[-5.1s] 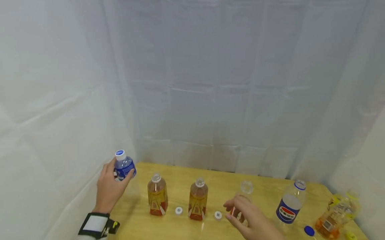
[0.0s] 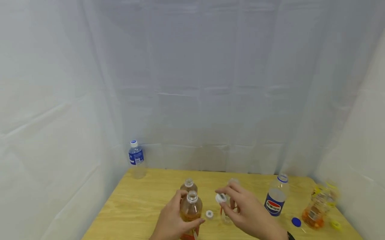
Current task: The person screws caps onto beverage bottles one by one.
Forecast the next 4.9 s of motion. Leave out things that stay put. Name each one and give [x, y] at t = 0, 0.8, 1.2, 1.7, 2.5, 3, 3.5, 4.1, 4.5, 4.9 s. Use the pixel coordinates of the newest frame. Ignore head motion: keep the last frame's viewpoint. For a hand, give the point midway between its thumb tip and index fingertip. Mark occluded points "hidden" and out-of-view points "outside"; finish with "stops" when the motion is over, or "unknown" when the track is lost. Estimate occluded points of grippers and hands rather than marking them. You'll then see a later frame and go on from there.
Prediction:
amber tea bottle: [191, 217] [205, 218] [205, 219] [204, 218] [204, 220] [203, 221] [203, 223] [205, 224] [205, 227] [205, 228]
small white bottle cap: [221, 198] [209, 202] [211, 201] [207, 200] [207, 202] [206, 202] [205, 205] [208, 206] [207, 209] [207, 212]
left hand: [192, 202] [208, 209] [209, 212] [207, 210] [207, 210] [206, 212] [206, 212] [207, 212] [207, 212] [208, 216]
right hand: [209, 195] [199, 199] [202, 200] [197, 196] [197, 199] [196, 197] [196, 201] [198, 203] stops

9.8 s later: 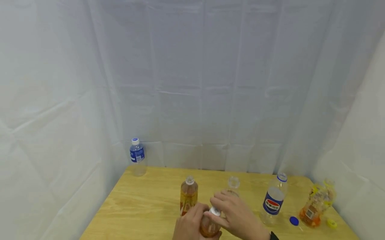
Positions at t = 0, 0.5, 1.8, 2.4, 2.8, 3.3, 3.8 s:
amber tea bottle: [209, 226] [208, 225] [206, 223] [205, 223] [204, 225] [166, 213] hidden
small white bottle cap: [215, 211] [210, 210] [208, 211] [206, 209] [206, 212] [166, 193] hidden
left hand: [211, 217] [210, 213] [204, 212] [204, 212] [203, 214] [168, 197] unknown
right hand: [205, 208] [199, 206] [199, 208] [197, 206] [196, 208] [198, 200] unknown

